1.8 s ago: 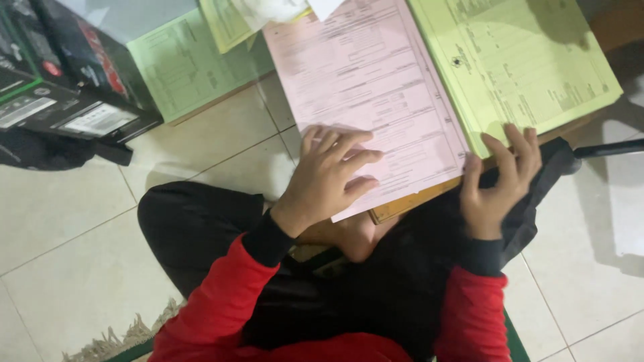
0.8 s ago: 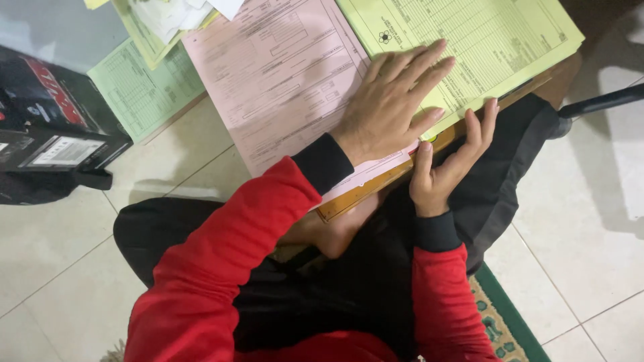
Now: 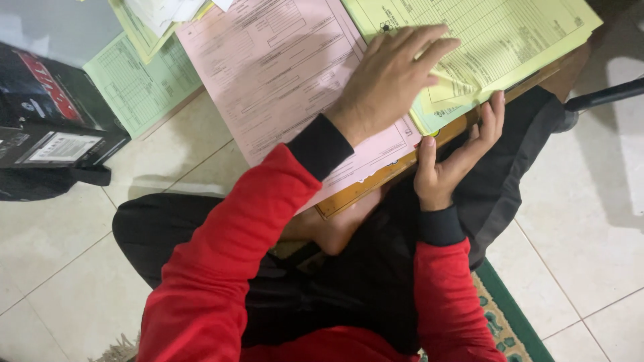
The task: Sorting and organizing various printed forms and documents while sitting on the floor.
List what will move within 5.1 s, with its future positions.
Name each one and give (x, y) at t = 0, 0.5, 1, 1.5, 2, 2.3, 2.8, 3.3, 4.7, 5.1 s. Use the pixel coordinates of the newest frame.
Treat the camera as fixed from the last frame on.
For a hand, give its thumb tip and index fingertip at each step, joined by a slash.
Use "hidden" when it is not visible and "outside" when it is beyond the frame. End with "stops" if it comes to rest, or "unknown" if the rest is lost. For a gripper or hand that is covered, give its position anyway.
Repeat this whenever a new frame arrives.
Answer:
pink printed form: (290, 85) (290, 85) (290, 85) (290, 85) (292, 99) (283, 96) (277, 90) (244, 113) (167, 105) (147, 78)
yellow printed form: (478, 30) (470, 44) (413, 77) (440, 48) (454, 46) (441, 26) (438, 4) (436, 20) stops
left hand: (430, 77)/(452, 40) (406, 63)/(411, 84) (373, 134)/(378, 139) (383, 139)/(401, 118) (273, 204)/(285, 197) (269, 209)/(280, 209) (269, 209)/(276, 203) (222, 224)/(222, 223) (127, 159)/(100, 146) (136, 131)/(138, 145)
right hand: (432, 138)/(484, 106) (452, 134)/(512, 112) (437, 140)/(517, 139) (451, 138)/(457, 140) (446, 139)/(463, 134) (432, 139)/(442, 113) (418, 149)/(449, 104) (423, 190)/(416, 180) (210, 132)/(214, 128) (185, 102)/(190, 102)

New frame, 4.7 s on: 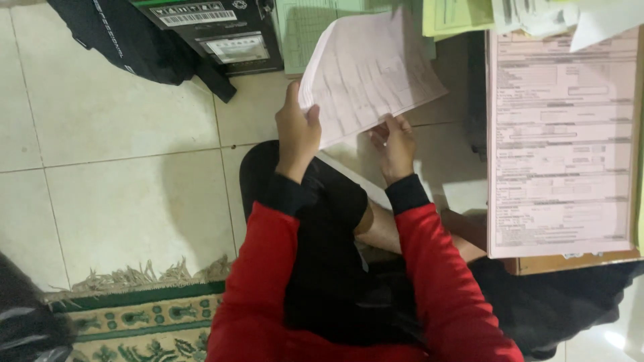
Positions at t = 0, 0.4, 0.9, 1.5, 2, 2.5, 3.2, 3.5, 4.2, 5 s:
pink printed form: (370, 72) (356, 31) (354, 26) (354, 21) (356, 22) (355, 29) (356, 30) stops
left hand: (314, 105)/(300, 79) (316, 76)/(295, 86) (348, 93)/(337, 99) (341, 79)/(335, 79) (346, 82)/(351, 50) (341, 82)/(351, 51) (358, 64)/(360, 42) (365, 52)/(358, 16) (377, 55)/(364, 11) outside
right hand: (384, 118)/(384, 116) (378, 76)/(380, 79) (397, 64)/(395, 69) (417, 48)/(412, 43) (388, 55)/(407, 42) (389, 62)/(395, 40) (375, 63)/(379, 45) (378, 71)/(381, 45) (380, 170)/(390, 133) outside

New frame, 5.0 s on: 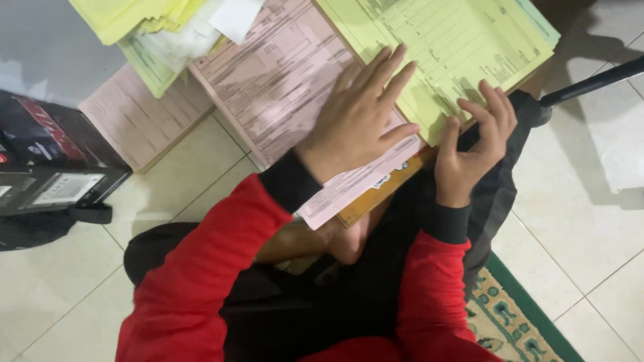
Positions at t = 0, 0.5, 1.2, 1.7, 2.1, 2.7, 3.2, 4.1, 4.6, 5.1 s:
yellow printed form: (443, 45) (444, 43) (418, 49) (265, 173) (154, 211) (148, 140) (140, 97) (121, 114) (110, 113) (111, 111)
left hand: (417, 126)/(414, 62) (427, 113)/(427, 70) (392, 105)/(401, 90) (170, 188)/(185, 190) (69, 231)/(53, 218) (59, 198)/(81, 172) (93, 162)/(111, 167) (108, 158)/(140, 157) (81, 158)/(126, 161) (85, 155)/(137, 160)
right hand: (459, 112)/(459, 105) (453, 115)/(450, 106) (457, 135)/(467, 117) (416, 223)/(381, 212) (201, 257)/(196, 222) (190, 151)/(193, 126) (185, 128)/(185, 99) (181, 122)/(178, 126) (149, 109)/(160, 102) (170, 135)/(181, 126)

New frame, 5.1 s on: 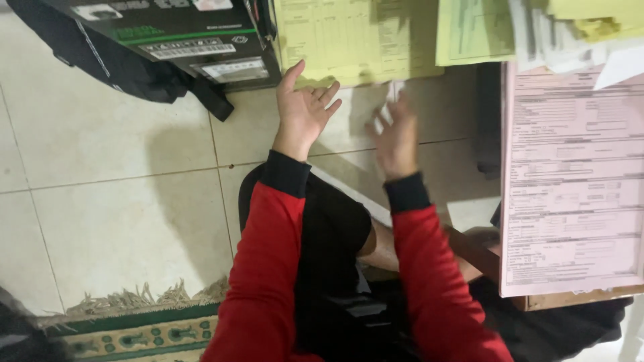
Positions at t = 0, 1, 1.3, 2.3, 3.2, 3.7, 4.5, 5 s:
yellow printed form: (357, 35) (465, 105) (465, 105) (465, 105) (465, 105) hidden hidden hidden
pink printed form: (579, 176) (579, 176) (581, 185) (410, 175) (314, 180) (341, 106) (362, 67) (364, 60)
left hand: (305, 66)/(309, 87) (562, 296)/(589, 268) (543, 248)/(607, 259) (371, 239)/(361, 237) (278, 153)/(291, 134) (242, 98)/(279, 73) (314, 94)/(298, 86) (314, 95)/(313, 92)
right hand: (402, 106)/(398, 95) (627, 310)/outside outside (423, 333)/(405, 299) (367, 167)/(381, 149) (400, 134)/(430, 109) (396, 146)/(409, 137) (394, 160)/(407, 181)

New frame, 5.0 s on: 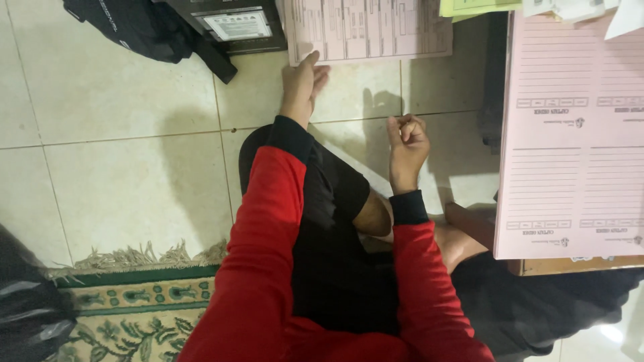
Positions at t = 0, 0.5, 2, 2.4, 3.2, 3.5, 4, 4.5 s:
pink printed form: (368, 20) (370, 17) (365, 3) stops
left hand: (317, 55)/(317, 54) (330, 53)/(341, 65) (353, 78)/(353, 40) (355, 79)/(353, 39) (370, 45)/(374, 15) (365, 35)/(368, 1) (365, 35)/outside (366, 35)/outside
right hand: (393, 121)/(405, 143) (433, 75)/(416, 70) (375, 49)/(378, 24) (365, 63)/(370, 38) (377, 56)/(379, 35) (377, 59)/(377, 33) (372, 48)/(378, 23) (367, 53)/(378, 24)

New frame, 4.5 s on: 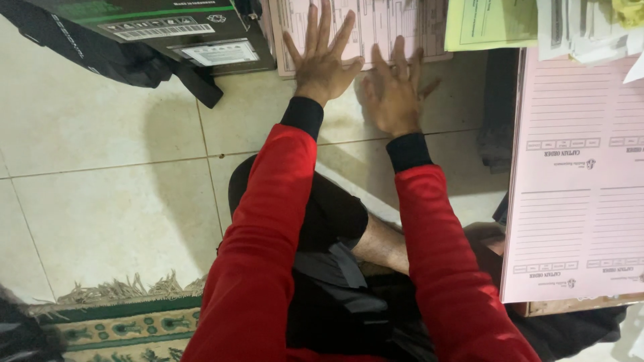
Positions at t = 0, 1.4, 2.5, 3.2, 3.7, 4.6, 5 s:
left hand: (361, 59)/(350, 11) (365, 62)/(347, 9) (598, 278)/(632, 258) outside outside outside outside
right hand: (363, 80)/(374, 47) (394, 119)/(382, 109) outside/(621, 346) outside outside outside outside

